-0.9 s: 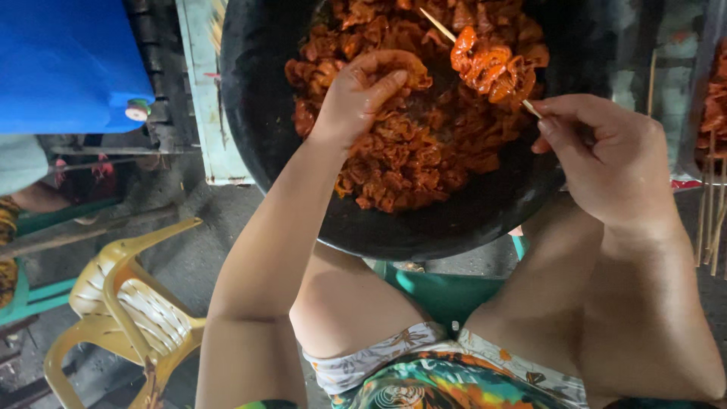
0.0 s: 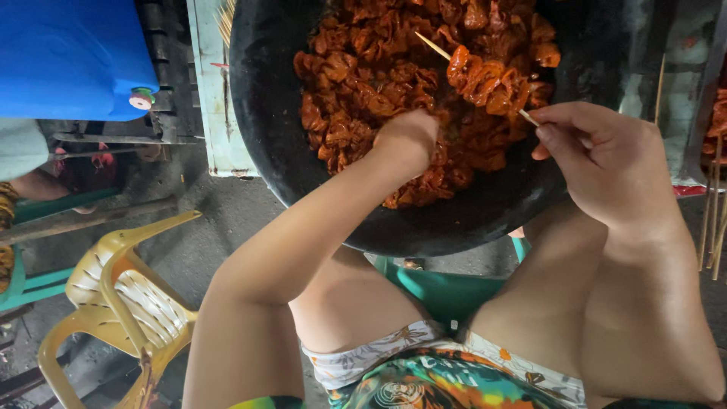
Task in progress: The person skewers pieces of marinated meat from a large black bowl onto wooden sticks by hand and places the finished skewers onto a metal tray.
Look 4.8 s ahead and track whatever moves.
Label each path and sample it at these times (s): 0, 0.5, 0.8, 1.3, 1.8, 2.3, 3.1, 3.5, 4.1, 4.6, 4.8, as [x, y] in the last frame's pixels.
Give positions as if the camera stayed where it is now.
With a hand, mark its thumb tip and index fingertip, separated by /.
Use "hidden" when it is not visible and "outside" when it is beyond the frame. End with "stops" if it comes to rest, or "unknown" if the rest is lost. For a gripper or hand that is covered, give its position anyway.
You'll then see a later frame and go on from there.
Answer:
wooden skewer with marinated meat: [486, 83] [482, 85] [485, 84] [485, 83] [489, 84] [488, 83] [490, 86] [494, 81] [471, 113] [460, 114] [457, 116]
piece of marinated meat: hidden hidden hidden hidden hidden hidden hidden hidden [383, 80] [405, 89] [398, 84]
left hand: [418, 156]/[423, 143] [429, 152]/[425, 129] [429, 137]/[429, 126] [417, 141]/[444, 126] [405, 82]/[419, 71] [436, 144]/[444, 126] [422, 119]/[432, 106] [446, 117]/[449, 111] [363, 76]/[373, 57] [389, 85]/[383, 64] [375, 77]/[379, 64]
right hand: [546, 130]/[538, 115] [543, 131]/[536, 115] [546, 131]/[539, 114] [546, 128]/[541, 113] [550, 130]/[544, 115] [547, 130]/[541, 115] [551, 132]/[545, 117] [553, 131]/[547, 115] [536, 152]/[527, 135] [518, 149]/[513, 134] [516, 150]/[511, 136]

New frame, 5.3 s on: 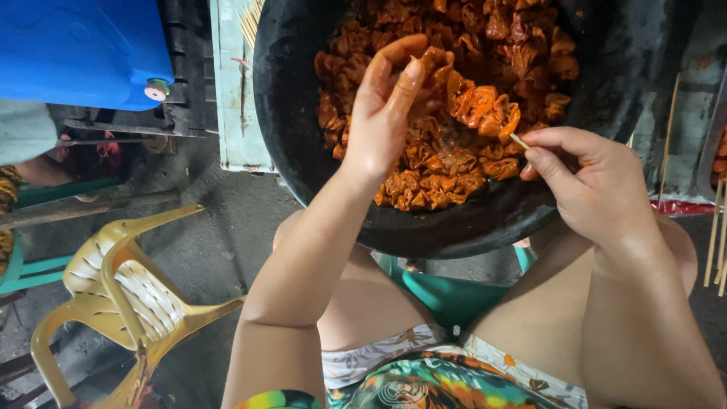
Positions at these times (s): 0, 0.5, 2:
wooden skewer with marinated meat: [475, 105] [456, 103] [451, 103]
piece of marinated meat: [436, 66] [423, 74] [422, 77]
left hand: [416, 68]/[422, 44] [458, 102]/[465, 88] [456, 115]/[457, 92]
right hand: [532, 155]/[524, 141] [520, 159]/[513, 145] [518, 161]/[512, 152]

